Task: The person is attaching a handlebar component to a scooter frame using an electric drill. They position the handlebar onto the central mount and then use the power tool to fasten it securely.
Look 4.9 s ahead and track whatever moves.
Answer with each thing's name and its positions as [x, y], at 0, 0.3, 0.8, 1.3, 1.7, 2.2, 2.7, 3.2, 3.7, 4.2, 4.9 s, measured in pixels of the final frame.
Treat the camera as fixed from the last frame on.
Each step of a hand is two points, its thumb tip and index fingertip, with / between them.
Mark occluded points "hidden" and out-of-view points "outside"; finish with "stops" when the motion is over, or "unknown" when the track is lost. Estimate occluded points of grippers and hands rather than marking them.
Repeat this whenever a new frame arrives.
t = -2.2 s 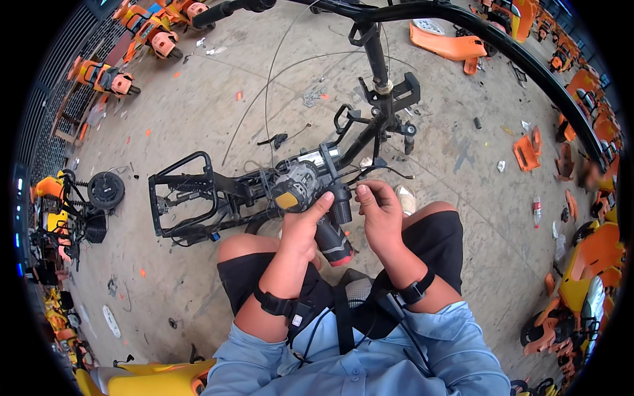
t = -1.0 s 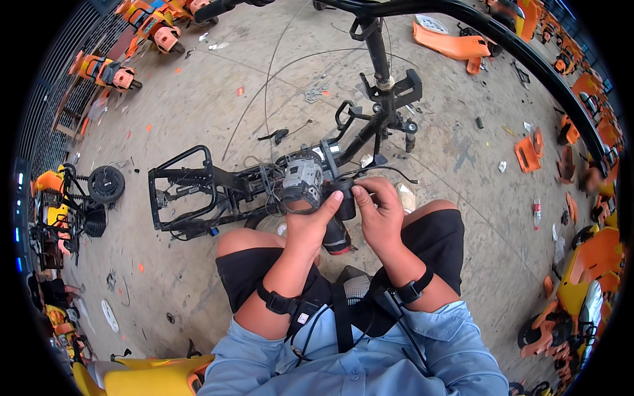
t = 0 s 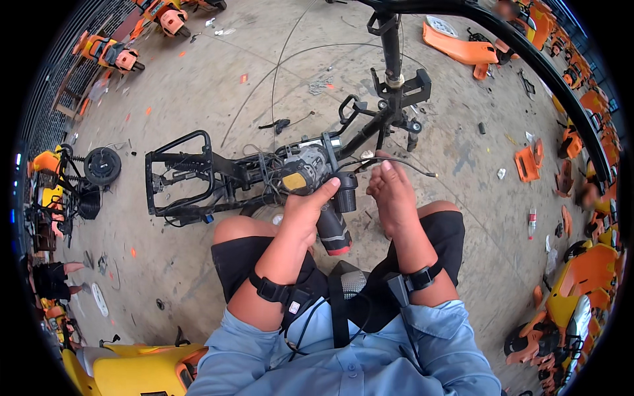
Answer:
grey cordless drill: [313, 184] [308, 188] [290, 186] [294, 183] [293, 177] [324, 189] [307, 172] [284, 161] [295, 157] [280, 150] [361, 132]
black twist throttle with cable: [345, 191] [339, 190] [372, 197] [357, 211] hidden hidden hidden hidden hidden [339, 222] [339, 222]
left hand: [337, 181]/[331, 172] [333, 180]/[330, 174] [300, 172]/[301, 168] [308, 170]/[307, 168] [309, 168]/[312, 165] [344, 206]/[354, 173] [321, 174]/[331, 145] [266, 152]/[301, 129] [265, 162]/[322, 125] [299, 154]/[303, 139] [254, 31]/outside
right hand: [385, 162]/[377, 153] [443, 156]/[427, 155] [362, 192]/[369, 197] [372, 207]/[370, 203] [362, 185]/[365, 178] [384, 182]/[371, 177] [384, 179]/[378, 176] [529, 70]/[542, 48] [518, 16]/[537, 53] [360, 149]/[360, 108] [347, 140]/[342, 128]

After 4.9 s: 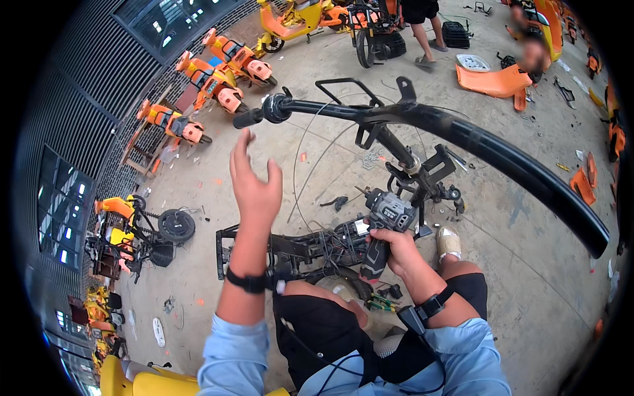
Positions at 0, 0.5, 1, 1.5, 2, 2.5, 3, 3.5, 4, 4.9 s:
grey cordless drill: [386, 223] [372, 219] [369, 215] [373, 209] [377, 208] [381, 211] [382, 209] [389, 217] stops
black scooter handlebar: [386, 114] [374, 128] [378, 131] [380, 130] [379, 130] [388, 128] [385, 126] [398, 117] [398, 114] [386, 121]
left hand: [271, 159]/[247, 132] [286, 117]/[269, 97] [281, 133]/[280, 108] [288, 131]/[284, 102] [286, 115]/[258, 100] [281, 131]/[280, 109] [284, 122]/[269, 102] [274, 137]/[290, 125] [268, 118]/[287, 101] [262, 117]/[282, 112]
right hand: [373, 233]/[370, 221] [359, 230]/[354, 219] [358, 224]/[354, 216] [363, 218]/[358, 211] [366, 215]/[362, 210] [372, 215]/[366, 213] [373, 213]/[370, 212] [379, 218]/[378, 219] stops

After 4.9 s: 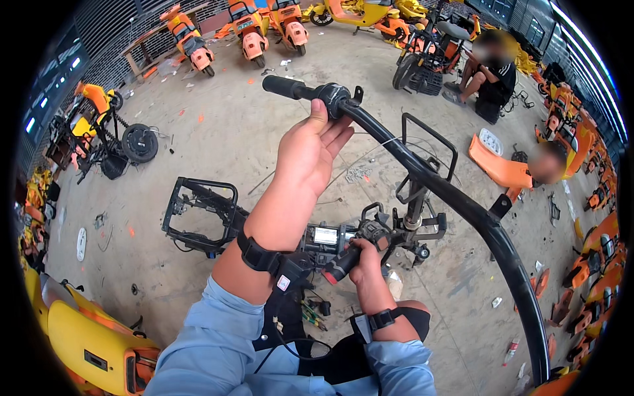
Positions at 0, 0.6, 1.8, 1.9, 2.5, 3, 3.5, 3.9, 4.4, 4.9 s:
grey cordless drill: [364, 244] [371, 245] [367, 241] [365, 240] [339, 251] [333, 263] [368, 247] [368, 247] [367, 253] [375, 272]
black scooter handlebar: [428, 176] [427, 179] [421, 187] [414, 187] [396, 180] [386, 193] [422, 190] [421, 185] [427, 182] [427, 182]
left hand: [317, 99]/[337, 105] [307, 91]/[326, 95] [318, 72]/[333, 85] [310, 74]/[322, 85] [311, 75]/[322, 87] [283, 95]/[296, 93] [318, 87]/[325, 81] [302, 99]/[326, 98] [283, 110]/[321, 109] [296, 141]/[314, 128]
right hand: [355, 241]/[353, 240] [364, 238]/[363, 239] [361, 234]/[360, 235] [357, 234]/[357, 234] [354, 233]/[350, 234] [346, 245]/[343, 245] [364, 241]/[362, 241] [361, 240]/[360, 240] [360, 249]/[358, 247] [365, 280]/[362, 268]

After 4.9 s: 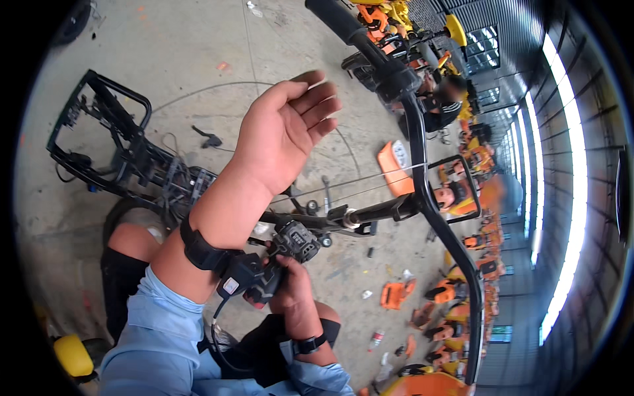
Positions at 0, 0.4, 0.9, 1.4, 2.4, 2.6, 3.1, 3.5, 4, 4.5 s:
grey cordless drill: [287, 252] [428, 335] [516, 226] [507, 246] [441, 389] outside outside outside outside outside
black scooter handlebar: [428, 206] [422, 205] [432, 214] [424, 220] [406, 342] [387, 352] [368, 379] [373, 373] [367, 378] [361, 382]
left hand: [293, 83]/[321, 80] [390, 156]/[412, 123] [424, 148]/[440, 111] [437, 143]/[451, 121] [356, 324]/[441, 303] [358, 343]/[432, 332] [339, 373]/[394, 393] [341, 393]/outside outside/[375, 392] outside
right hand: [277, 260]/[272, 244] [397, 319]/[440, 299] [493, 231]/[520, 183] [492, 256]/[507, 217] [397, 388]/[435, 356] outside/[425, 370] outside outside outside outside

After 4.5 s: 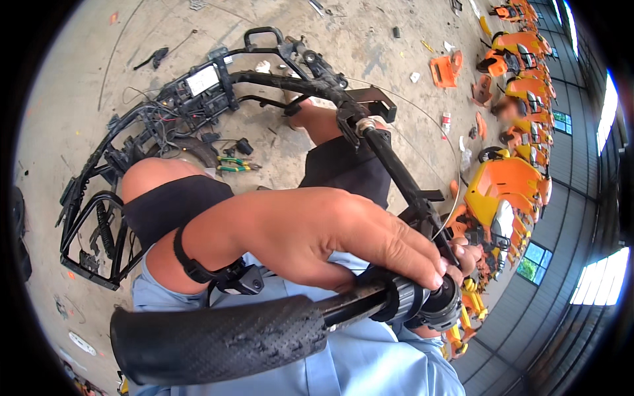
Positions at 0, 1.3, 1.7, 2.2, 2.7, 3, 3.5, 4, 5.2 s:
grey cordless drill: [439, 303] [426, 311] [422, 313] [424, 309] [424, 307] [426, 309] [432, 305] [427, 307] [428, 308]
black scooter handlebar: [428, 220] [403, 221] [408, 227] [405, 229] [402, 241] [403, 243] [397, 238] [395, 232] [391, 231]
left hand: [362, 282]/[431, 287] [370, 289]/[413, 277] [370, 302]/[416, 285] [373, 306]/[415, 281] [374, 296]/[408, 288] [378, 291]/[397, 280] [378, 277]/[385, 271] [380, 303]/[405, 280] [380, 298]/[399, 275]
right hand: [422, 264]/[437, 261] [410, 255]/[420, 253] [407, 255]/[418, 251] [406, 254]/[419, 250] stops

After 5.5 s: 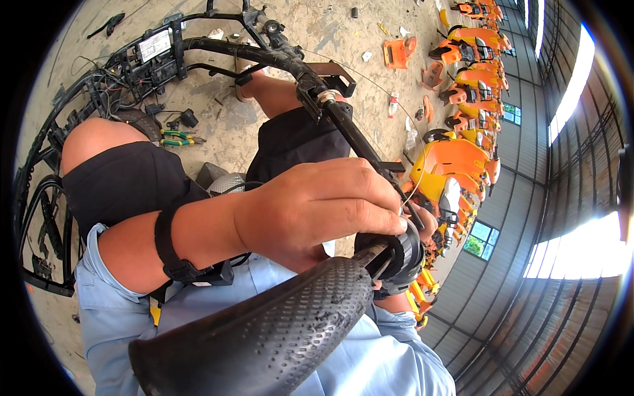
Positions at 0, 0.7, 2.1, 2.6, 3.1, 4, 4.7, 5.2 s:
grey cordless drill: [402, 274] [401, 264] [409, 265] hidden hidden hidden hidden [397, 248]
black scooter handlebar: [386, 176] [400, 184] [382, 229] [397, 293] [461, 283] [437, 258] [348, 258] [423, 211]
left hand: [375, 261]/[398, 225] [377, 268]/[399, 224] [376, 271]/[418, 225] [383, 270]/[427, 253] [385, 259]/[421, 230] [385, 258]/[392, 197] [392, 292]/[409, 222] [373, 273]/[414, 220]
right hand: [374, 217]/[388, 214] [379, 213]/[391, 209] [385, 213]/[401, 208] [448, 215]/[471, 217] [457, 212]/[481, 215] [428, 199]/[454, 203] [402, 199]/[428, 202] [384, 202]/[397, 202]

